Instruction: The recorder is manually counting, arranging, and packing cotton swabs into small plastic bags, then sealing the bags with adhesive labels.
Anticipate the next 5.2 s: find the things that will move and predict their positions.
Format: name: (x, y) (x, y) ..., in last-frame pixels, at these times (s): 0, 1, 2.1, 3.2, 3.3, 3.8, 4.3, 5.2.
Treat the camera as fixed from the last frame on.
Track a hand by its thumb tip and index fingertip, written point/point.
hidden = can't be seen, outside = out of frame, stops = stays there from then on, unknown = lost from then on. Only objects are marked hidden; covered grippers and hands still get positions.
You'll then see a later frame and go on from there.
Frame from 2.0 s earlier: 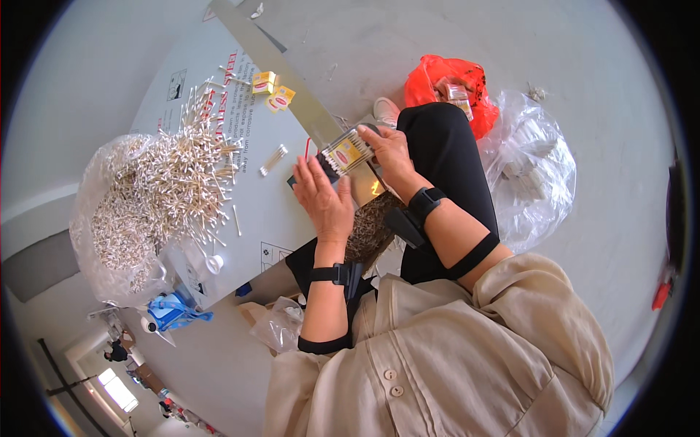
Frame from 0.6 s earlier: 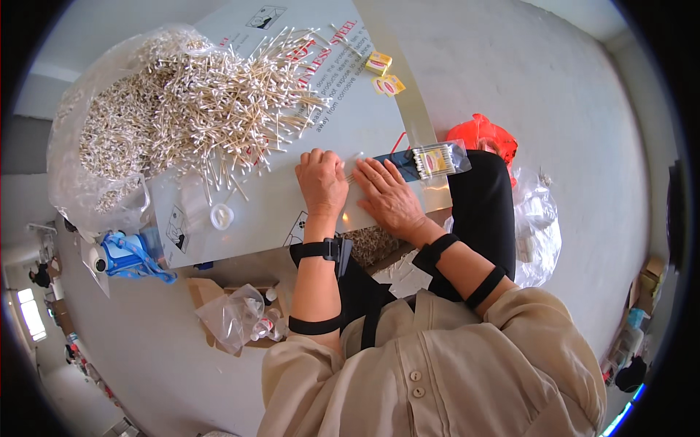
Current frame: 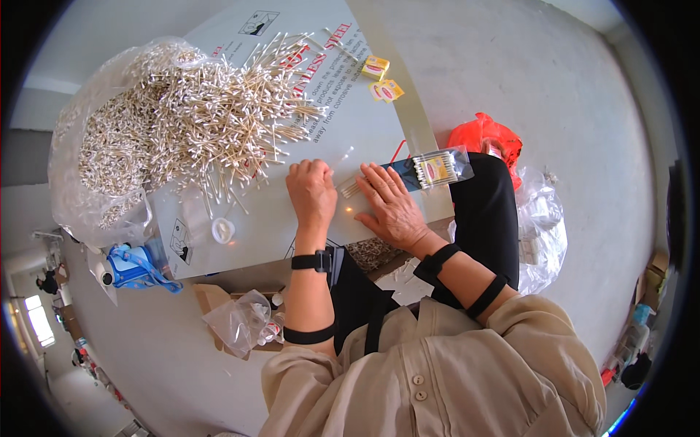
left hand: (325, 173)/(323, 169) (307, 138)/(303, 137) (317, 150)/(314, 147) (310, 163)/(306, 157) (309, 149)/(301, 142) (330, 157)/(327, 155) (330, 150)/(325, 151) (308, 168)/(295, 152)

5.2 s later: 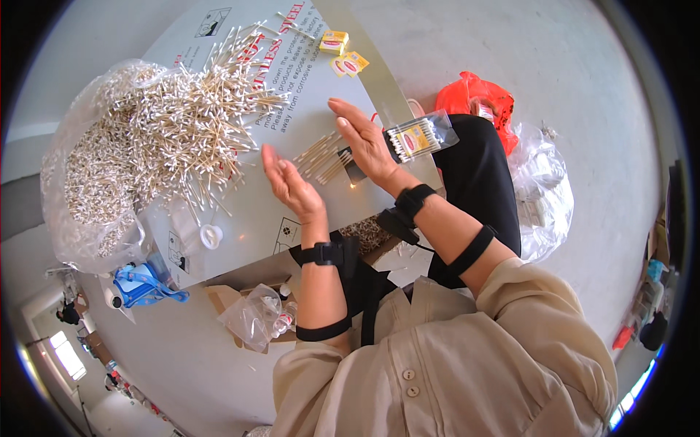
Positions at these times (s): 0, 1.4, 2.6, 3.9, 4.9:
row of wooden cotton swabs: (324, 158) (342, 169) stops
left hand: (280, 160)/(267, 146) (236, 196)/(225, 192) (273, 203)/(274, 207) (306, 154)/(305, 152) (306, 154)/(302, 134)
right hand: (340, 122)/(331, 106) (366, 146)/(358, 132) (362, 147)/(357, 136) (362, 146)/(357, 136) (348, 144)/(341, 128)

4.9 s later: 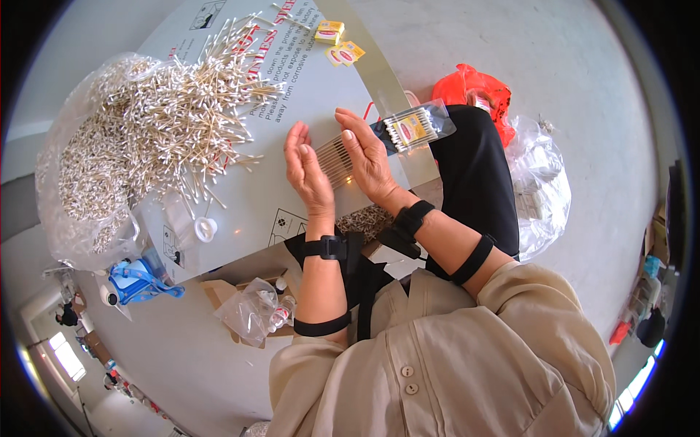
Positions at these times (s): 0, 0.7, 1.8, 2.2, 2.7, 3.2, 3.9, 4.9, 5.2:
single wooden cotton swab: hidden hidden hidden hidden hidden hidden hidden (330, 133) (317, 113)
left hand: (302, 143)/(297, 123) (343, 166)/(304, 130) unknown
right hand: (344, 132)/(337, 117) (357, 120)/(344, 108) (368, 159)/(368, 156) (367, 156)/(365, 154) (366, 157)/(366, 155) (359, 149)/(359, 146) (357, 146)/(355, 140) (339, 121)/(342, 119) (351, 138)/(337, 120)

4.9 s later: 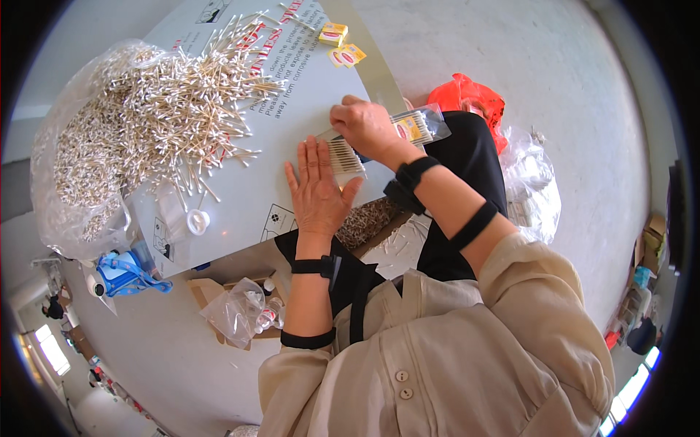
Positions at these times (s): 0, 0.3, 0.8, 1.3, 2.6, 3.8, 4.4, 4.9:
row of wooden cotton swabs: (342, 156) (342, 156) (343, 152) (360, 145) (387, 134) (393, 133) hidden hidden
single wooden cotton swab: (327, 132) (316, 111) (316, 109) (316, 109) (316, 109) (316, 109) (316, 109) hidden
right hand: (337, 121)/(339, 120) (348, 138)/(335, 120) (362, 166)/(341, 145) (385, 153)/(368, 124) unknown

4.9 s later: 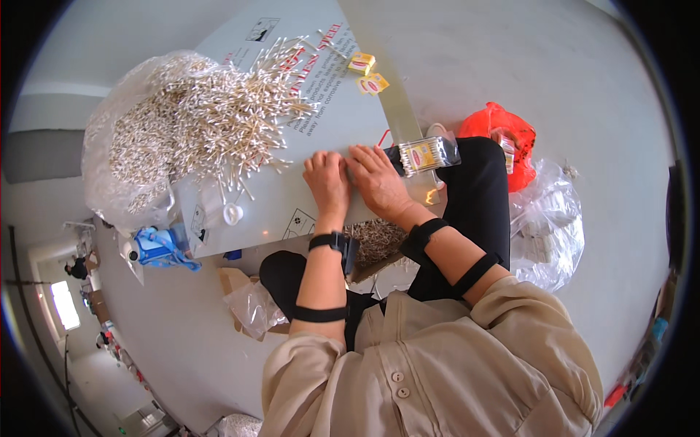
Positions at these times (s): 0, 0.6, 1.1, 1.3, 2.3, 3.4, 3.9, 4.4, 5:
row of wooden cotton swabs: hidden hidden (322, 168) (321, 164) (323, 174) (337, 171) stops
left hand: (341, 161)/(339, 158) (277, 163)/(266, 172) (318, 180)/(314, 179) (315, 172)/(312, 171) (304, 176)/(298, 173) (326, 173)/(324, 169) (318, 175)/(312, 163) (262, 172)/(243, 181) (282, 169)/(279, 178)
right hand: (357, 179)/(351, 159) (355, 192)/(348, 171) (359, 190)/(353, 162) (362, 190)/(354, 164) (359, 190)/(360, 188) (361, 168)/(357, 152) (353, 155)/(346, 142) (361, 161)/(359, 147) (359, 163)/(359, 149)

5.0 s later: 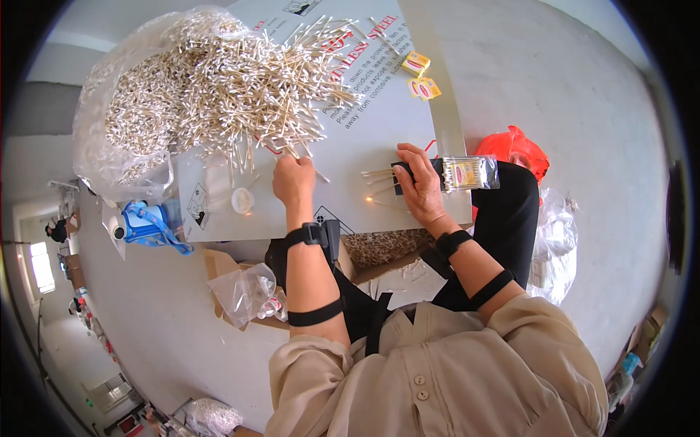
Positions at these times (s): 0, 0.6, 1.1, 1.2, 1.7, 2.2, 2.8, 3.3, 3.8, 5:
row of wooden cotton swabs: (382, 181) (382, 181) (382, 181) (382, 181) (381, 173) (380, 171) (388, 167) (388, 166) (375, 172) (380, 168)
left hand: (304, 157)/(298, 167) (329, 139)/(326, 122) (358, 142)/(355, 138) (350, 133)/(348, 126) (359, 176)/(358, 155) (360, 159)/(357, 156) (376, 161)/(366, 140) (386, 172)/(374, 137) (321, 181)/(325, 169) (370, 173)/(361, 154)
right hand: (398, 169)/(400, 154) (396, 171)/(399, 155) (396, 170)/(398, 154) (397, 169)/(399, 154) (402, 168)/(405, 152) (399, 168)/(403, 152) (413, 163)/(413, 151) (408, 162)/(404, 145) (401, 162)/(398, 147) (409, 149)/(404, 135)

